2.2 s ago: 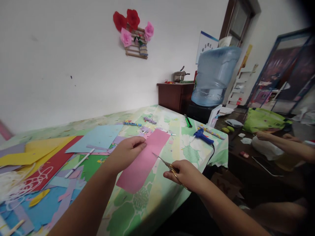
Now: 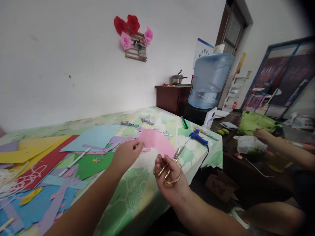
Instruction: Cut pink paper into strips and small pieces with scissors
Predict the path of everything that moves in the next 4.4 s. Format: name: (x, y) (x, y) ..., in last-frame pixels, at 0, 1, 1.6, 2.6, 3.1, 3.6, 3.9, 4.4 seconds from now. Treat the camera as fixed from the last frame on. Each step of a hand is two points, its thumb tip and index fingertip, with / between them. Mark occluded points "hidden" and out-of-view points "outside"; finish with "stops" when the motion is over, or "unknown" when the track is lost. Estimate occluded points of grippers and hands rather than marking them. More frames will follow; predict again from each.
gold-handled scissors: (173, 165) (170, 168) (149, 176) (146, 169) (145, 170) (146, 166) stops
pink paper sheet: (155, 142) (153, 145) (140, 133) (142, 142) (143, 139) (142, 141) stops
left hand: (143, 144)/(144, 147) (148, 142)/(148, 142) (133, 138)/(132, 134) (136, 136)/(137, 135) (136, 136)/(137, 138) (137, 136)/(138, 135) (137, 138)/(138, 138) (135, 135)/(138, 138)
right hand: (165, 156)/(165, 157) (162, 169)/(160, 172) (142, 184)/(147, 187) (139, 173)/(143, 178) (138, 174)/(141, 179) (138, 169)/(140, 175) (139, 169)/(141, 175) (138, 170)/(143, 177)

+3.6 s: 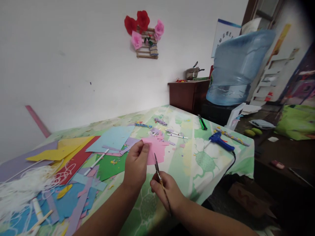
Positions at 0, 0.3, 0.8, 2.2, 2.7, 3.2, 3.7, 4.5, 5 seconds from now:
gold-handled scissors: (159, 177) (160, 178) (158, 178) (159, 182) (157, 185) (157, 185) (155, 177) (157, 180) (157, 180)
pink paper sheet: (155, 150) (155, 151) (155, 153) (153, 152) (153, 157) (152, 156) (152, 152) (154, 152) (155, 154)
left hand: (149, 145)/(150, 143) (148, 147)/(150, 147) (147, 144)/(150, 147) (146, 149)/(147, 150) (145, 153)/(147, 148) (144, 155)/(146, 148) (145, 153)/(147, 147) (148, 153)/(150, 147) (148, 152)/(150, 150)
right hand: (151, 181)/(153, 187) (152, 181)/(154, 186) (151, 181)/(157, 188) (150, 189)/(156, 195) (148, 198)/(153, 199) (150, 194)/(154, 200) (147, 180)/(149, 186) stops

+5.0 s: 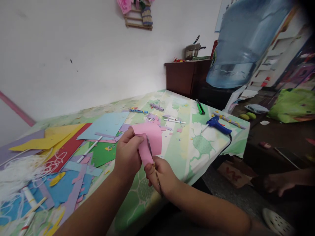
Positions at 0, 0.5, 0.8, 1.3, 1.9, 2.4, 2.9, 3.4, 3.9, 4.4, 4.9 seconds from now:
gold-handled scissors: (154, 165) (154, 163) (154, 162) (156, 162) (157, 160) (156, 160) (164, 169) (172, 127) (168, 115) (136, 139) (133, 149)
pink paper sheet: (151, 139) (152, 139) (152, 139) (153, 139) (154, 139) (154, 139) (147, 139) (151, 136) (163, 130) stops
small pink paper strip: hidden hidden hidden hidden hidden hidden (137, 145) (146, 156) (106, 149) (120, 148) (120, 159)
left hand: (143, 137)/(145, 135) (142, 137)/(145, 139) (142, 138)/(146, 138) (145, 138)/(149, 142) (148, 139)/(150, 136) (146, 140)/(149, 137) (136, 132)/(138, 134) (147, 143)/(154, 140) (103, 139)/(101, 140) (119, 146)/(118, 146) (120, 148)/(122, 148)
right hand: (145, 165)/(148, 171) (145, 163)/(149, 171) (145, 165)/(150, 173) (148, 163)/(153, 172) (149, 165)/(153, 171) (148, 166)/(152, 171) (160, 175)/(159, 178) (159, 133)/(160, 135) (164, 121)/(170, 124) (127, 149)/(129, 146) (129, 160)/(140, 155)

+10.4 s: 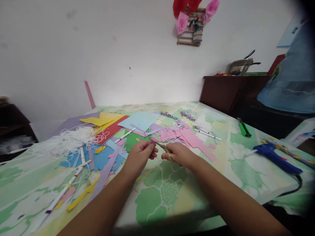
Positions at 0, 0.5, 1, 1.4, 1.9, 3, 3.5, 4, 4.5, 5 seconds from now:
left hand: (155, 144)/(157, 148) (156, 146)/(158, 150) (156, 146)/(158, 150) (154, 146)/(156, 151) (155, 147)/(156, 152) (154, 148)/(156, 152) (156, 148)/(157, 153) (155, 148)/(157, 153) (155, 150)/(157, 157) (155, 151)/(158, 155)
right hand: (161, 157)/(167, 156) (160, 160)/(166, 158) (159, 162)/(167, 160) (160, 163)/(167, 159) (159, 164)/(167, 159) (161, 164)/(169, 159) (161, 165)/(170, 159) (163, 161)/(172, 159) (162, 166)/(169, 162) (162, 164)/(171, 160)

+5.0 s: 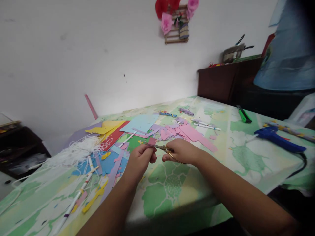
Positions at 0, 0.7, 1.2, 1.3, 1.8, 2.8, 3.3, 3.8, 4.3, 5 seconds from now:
gold-handled scissors: (164, 149) (171, 153) (163, 146) (163, 143) (166, 147) (168, 147) (168, 149) stops
small pink paper strip: (152, 142) (157, 146) (151, 138) (151, 136) (155, 142) (148, 138) (156, 143) stops
left hand: (154, 149)/(157, 152) (161, 151)/(162, 159) (152, 139)/(153, 147) (153, 139)/(155, 145) (157, 144)/(159, 148) (151, 143)/(153, 147) (157, 148)/(159, 154) stops
right hand: (162, 160)/(171, 155) (169, 166)/(175, 160) (158, 151)/(166, 151) (159, 151)/(167, 150) (165, 154)/(172, 152) (166, 153)/(175, 153) (166, 158)/(175, 155) stops

